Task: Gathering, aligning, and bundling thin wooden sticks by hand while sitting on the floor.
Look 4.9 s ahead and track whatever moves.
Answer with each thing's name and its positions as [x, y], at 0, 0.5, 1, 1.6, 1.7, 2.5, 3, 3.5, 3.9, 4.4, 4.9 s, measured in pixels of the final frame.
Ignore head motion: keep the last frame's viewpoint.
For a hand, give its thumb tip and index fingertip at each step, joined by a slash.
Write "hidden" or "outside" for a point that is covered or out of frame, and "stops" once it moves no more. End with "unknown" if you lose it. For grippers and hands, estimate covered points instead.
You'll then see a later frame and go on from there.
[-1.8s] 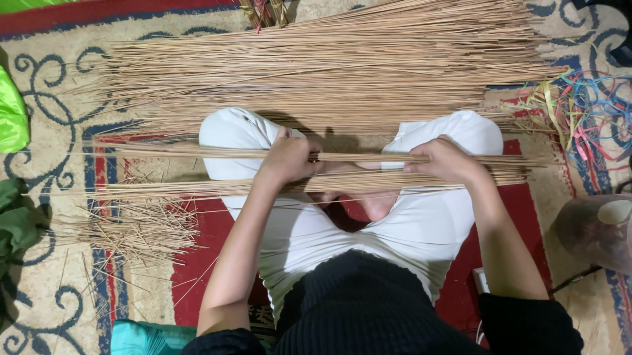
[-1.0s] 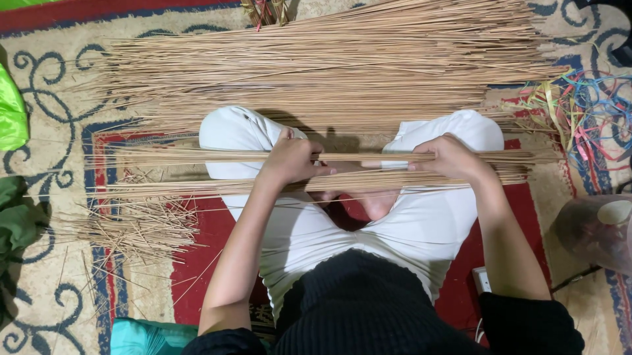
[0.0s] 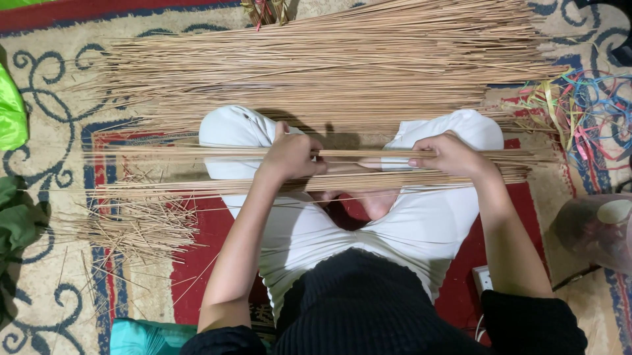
right hand: [416, 164]/[411, 158] [413, 169]/[410, 162] [408, 179]/[407, 163] [411, 167]/[407, 161] [407, 173]/[405, 163] [411, 171]/[409, 164] [415, 174]/[411, 168] [408, 169]/[409, 163] [408, 180]/[408, 170] [415, 179]/[415, 174] [422, 169]/[422, 160]

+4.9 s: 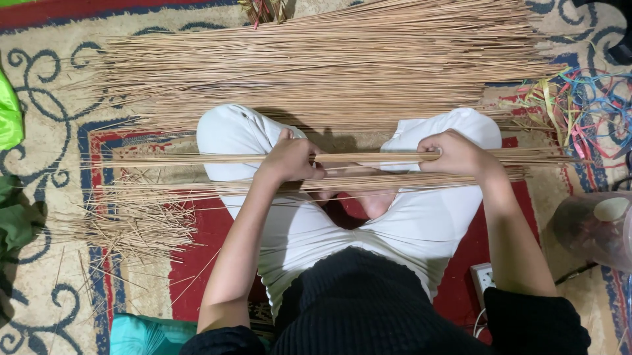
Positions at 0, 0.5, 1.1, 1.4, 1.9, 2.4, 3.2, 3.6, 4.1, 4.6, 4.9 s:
right hand: [420, 168]/[420, 159] [415, 175]/[411, 167] [420, 170]/[411, 162] [413, 181]/[409, 173] [420, 168]/[413, 161] [414, 179]/[412, 173] [412, 180]/[410, 175] [415, 171]/[412, 162] [414, 184]/[412, 178] [417, 169]/[414, 159] [414, 181]/[409, 170]

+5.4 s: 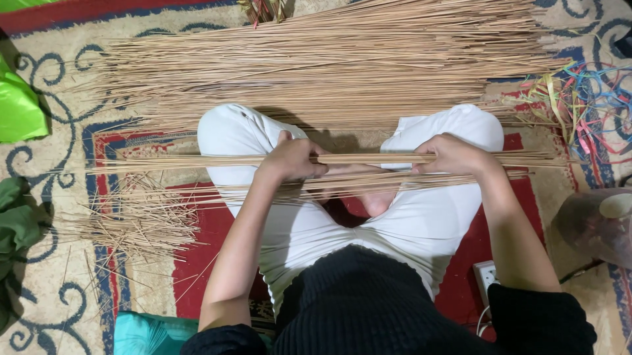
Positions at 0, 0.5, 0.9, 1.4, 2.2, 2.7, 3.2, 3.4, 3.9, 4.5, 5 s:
left hand: [335, 175]/[324, 159] [333, 180]/[326, 166] [328, 175]/[321, 165] [328, 172]/[323, 162] [328, 168]/[322, 160] [329, 170]/[325, 160] [333, 181]/[325, 165] [332, 180]/[322, 166] [332, 170]/[329, 164] [333, 182]/[326, 175] [329, 180]/[318, 176]
right hand: [416, 172]/[417, 169] [425, 168]/[415, 159] [417, 178]/[407, 167] [416, 173]/[413, 168] [415, 172]/[409, 166] [418, 179]/[418, 175] [421, 166]/[420, 158] [419, 167]/[417, 159] [422, 168]/[421, 160] [421, 183]/[424, 181] [423, 182]/[416, 171]

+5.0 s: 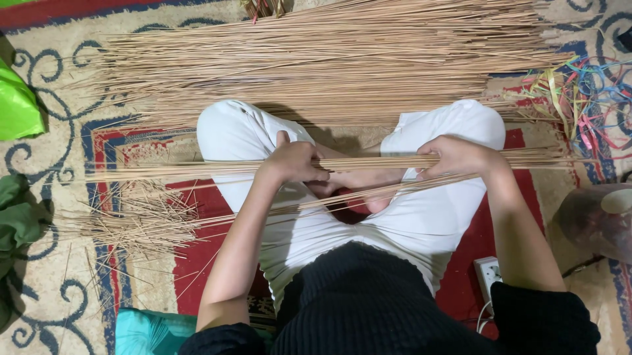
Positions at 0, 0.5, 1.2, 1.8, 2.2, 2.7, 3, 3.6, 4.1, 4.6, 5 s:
left hand: [329, 177]/[318, 173] [331, 189]/[324, 175] [329, 177]/[323, 171] [333, 176]/[326, 173] [332, 182]/[322, 180] [330, 188]/[324, 170] [331, 194]/[325, 183] [332, 190]/[329, 183] [332, 182]/[323, 179] [333, 183]/[329, 175] [338, 182]/[336, 166]
right hand: [423, 179]/[417, 168] [420, 171]/[419, 165] [421, 182]/[420, 178] [424, 175]/[419, 162] [419, 187]/[419, 184] [419, 176]/[416, 168] [417, 175]/[415, 168] [419, 181]/[418, 177] [417, 181]/[411, 167] [420, 184]/[420, 180] [417, 173]/[415, 161]

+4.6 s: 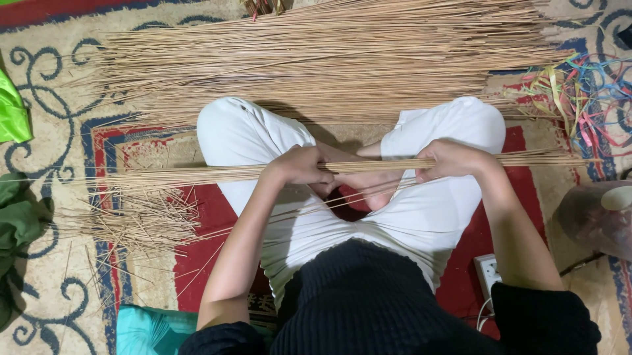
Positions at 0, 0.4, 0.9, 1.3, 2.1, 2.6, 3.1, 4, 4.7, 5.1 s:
bundle of thin wooden sticks: [346, 167] [346, 164] [344, 173] [343, 155] [313, 6] [389, 39] [408, 27] [425, 37] [260, 98] [296, 124]
left hand: [333, 181]/[330, 173] [339, 180]/[336, 164] [333, 187]/[329, 187] [334, 168]/[330, 160] outside outside [463, 29]/[455, 8] [482, 42]/[457, 39] [169, 60]/[189, 94] [338, 149]/[330, 136]
right hand: [421, 182]/[421, 178] [417, 171]/[416, 158] [409, 187]/[410, 176] [419, 154]/[414, 142] [358, 56]/[378, 72] [348, 87]/[366, 99] [343, 105]/[352, 103] [346, 105]/[362, 98] [405, 93]/[412, 104] [429, 110]/[426, 115]

